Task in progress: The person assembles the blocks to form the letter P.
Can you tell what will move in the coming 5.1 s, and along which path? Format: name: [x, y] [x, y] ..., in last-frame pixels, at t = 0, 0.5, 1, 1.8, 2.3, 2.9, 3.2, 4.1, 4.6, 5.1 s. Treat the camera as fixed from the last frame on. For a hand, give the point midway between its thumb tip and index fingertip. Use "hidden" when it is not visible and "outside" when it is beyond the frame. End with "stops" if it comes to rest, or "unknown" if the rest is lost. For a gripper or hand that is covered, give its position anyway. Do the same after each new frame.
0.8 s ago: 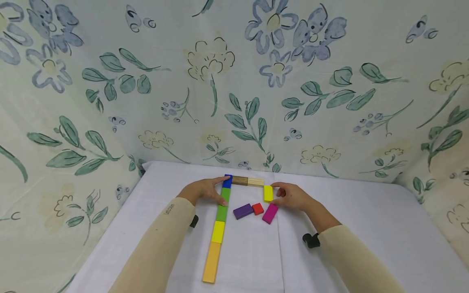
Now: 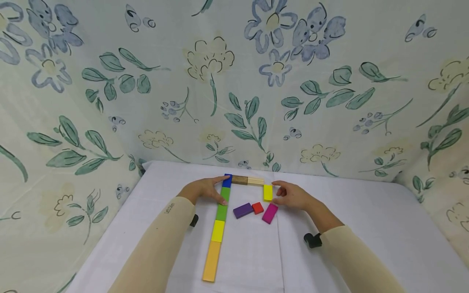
right hand: [276, 194] [262, 204] [250, 212] [245, 213] [244, 214] [246, 212] [256, 209] [255, 215] stops

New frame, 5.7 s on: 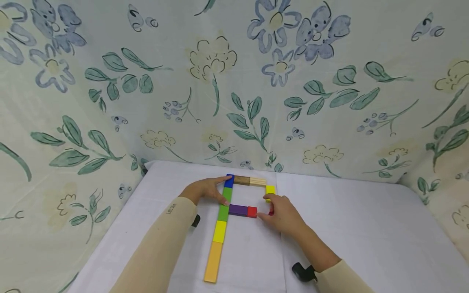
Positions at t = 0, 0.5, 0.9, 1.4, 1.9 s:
right hand: [264, 209] [279, 217] [275, 216] [271, 216] [271, 215]

